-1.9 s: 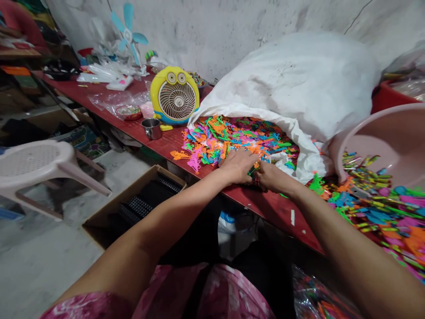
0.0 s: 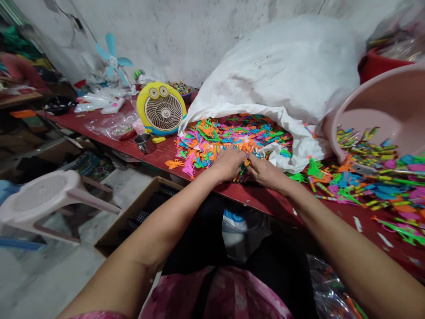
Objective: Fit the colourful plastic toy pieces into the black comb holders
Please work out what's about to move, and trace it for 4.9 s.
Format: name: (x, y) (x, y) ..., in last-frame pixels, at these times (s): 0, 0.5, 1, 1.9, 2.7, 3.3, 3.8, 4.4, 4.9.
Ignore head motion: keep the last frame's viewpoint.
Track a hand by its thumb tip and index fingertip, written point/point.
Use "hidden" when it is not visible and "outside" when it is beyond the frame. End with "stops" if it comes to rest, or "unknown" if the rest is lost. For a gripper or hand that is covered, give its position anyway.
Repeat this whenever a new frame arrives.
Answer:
black comb holder filled with colourful toy pieces: (244, 167) (242, 166) (251, 163) (223, 167) (214, 171) (242, 175) stops
blue and orange plastic toy piece: hidden hidden hidden hidden (229, 181) (248, 183) (263, 179) (282, 175) (284, 171)
left hand: (239, 166)/(242, 162) (237, 169)/(239, 162) (256, 165)/(247, 160) (226, 176)/(223, 168) (218, 194)/(204, 176) (235, 189)/(228, 165) (241, 186)/(229, 161) (246, 187)/(235, 169) (248, 187)/(235, 167)
right hand: (246, 166)/(245, 166) (249, 172)/(244, 157) (252, 183)/(244, 173) (240, 192)/(240, 194) (245, 200)/(241, 196) (249, 187)/(248, 186) (262, 180)/(262, 180) (280, 179)/(284, 184) (279, 183)/(282, 174)

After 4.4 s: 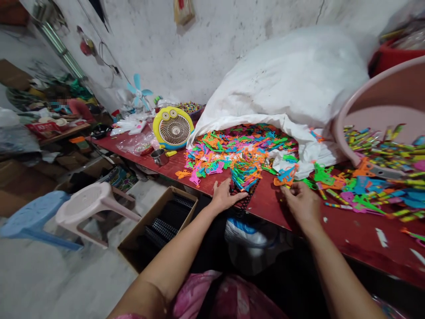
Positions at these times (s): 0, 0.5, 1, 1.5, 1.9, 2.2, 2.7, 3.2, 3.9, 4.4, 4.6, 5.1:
black comb holder filled with colourful toy pieces: (246, 179) (246, 180) (246, 179) (246, 178) (245, 178) (245, 178) (244, 176) (246, 178) (250, 179) (251, 181) (260, 180) (261, 177)
blue and orange plastic toy piece: (284, 182) (283, 177) (273, 179) stops
left hand: (248, 194)/(238, 177) (249, 194)/(237, 175) (246, 189)/(241, 183) (250, 187)/(241, 173) (248, 181)/(245, 178) (248, 182)/(247, 177) (235, 187)/(233, 171) (232, 188)/(233, 185) (238, 189)/(234, 188) (241, 190)/(238, 193) (252, 196)/(249, 197) (259, 207)/(263, 204)
right hand: (282, 186)/(288, 190) (278, 189)/(282, 180) (250, 185)/(255, 184) (251, 188)/(254, 188) (251, 186)/(252, 190) (250, 188)/(252, 190) (242, 189)/(254, 182) (247, 189)/(255, 184) (256, 190)/(257, 188) (262, 196)/(260, 190) (267, 204)/(264, 197) (285, 200)/(277, 193)

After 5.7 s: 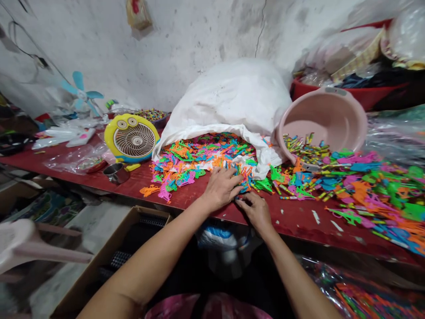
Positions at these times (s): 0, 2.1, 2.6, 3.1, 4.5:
black comb holder filled with colourful toy pieces: (232, 180) hidden (233, 180) (226, 185) (214, 181)

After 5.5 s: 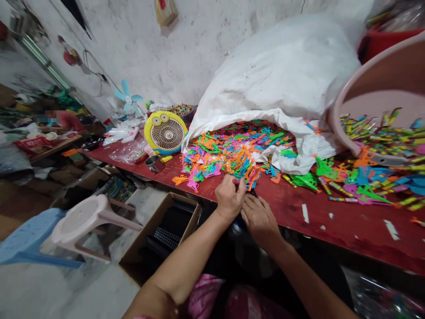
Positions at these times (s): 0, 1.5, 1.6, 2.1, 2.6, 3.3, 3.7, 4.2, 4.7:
black comb holder filled with colourful toy pieces: (240, 170) (242, 184) (244, 184) (246, 185) (239, 184) (232, 179) (239, 179) stops
left hand: (241, 183)/(239, 192) (233, 186)/(234, 183) (236, 186)/(236, 184) (228, 194)/(223, 178) (239, 183)/(239, 181) (220, 184)/(223, 189) (228, 196)/(231, 197) (241, 198)/(240, 199) (240, 198)/(239, 198)
right hand: (242, 210)/(236, 199) (247, 221)/(238, 212) (252, 215)/(246, 208) (266, 201)/(261, 191) (246, 179)/(238, 172) (234, 182)/(237, 174) stops

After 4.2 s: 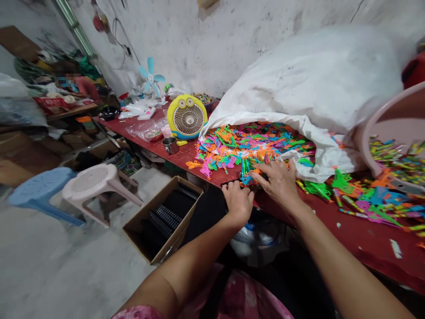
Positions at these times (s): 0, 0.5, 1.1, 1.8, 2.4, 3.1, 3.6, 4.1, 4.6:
black comb holder filled with colourful toy pieces: (256, 173) (256, 175) (260, 176) (278, 175) (275, 182) (270, 184) stops
left hand: (254, 192)/(251, 192) (252, 192)/(250, 192) (247, 203)/(247, 197) (287, 185)/(289, 171) (289, 181)/(294, 169) (248, 199)/(253, 192) (250, 204)/(254, 194) stops
right hand: (253, 174)/(254, 168) (252, 173)/(254, 169) (279, 197)/(283, 185) (275, 200)/(287, 178) (274, 199)/(287, 175) (283, 207)/(277, 193) (283, 206)/(276, 193) (286, 208)/(277, 197) (286, 208)/(276, 196)

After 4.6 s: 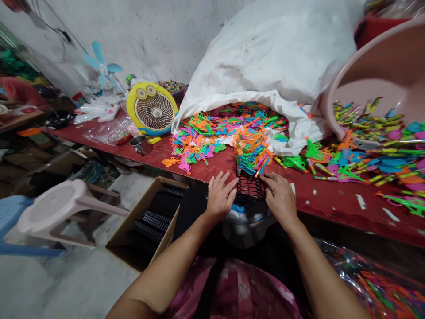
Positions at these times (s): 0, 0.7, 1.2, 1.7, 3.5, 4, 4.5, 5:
black comb holder filled with colourful toy pieces: (251, 164) (247, 161) (244, 159) (248, 157) hidden hidden (259, 160) (259, 160)
left hand: (235, 190)/(238, 180) (229, 187)/(233, 174) (216, 173)/(224, 164) (221, 168)/(222, 159) unknown

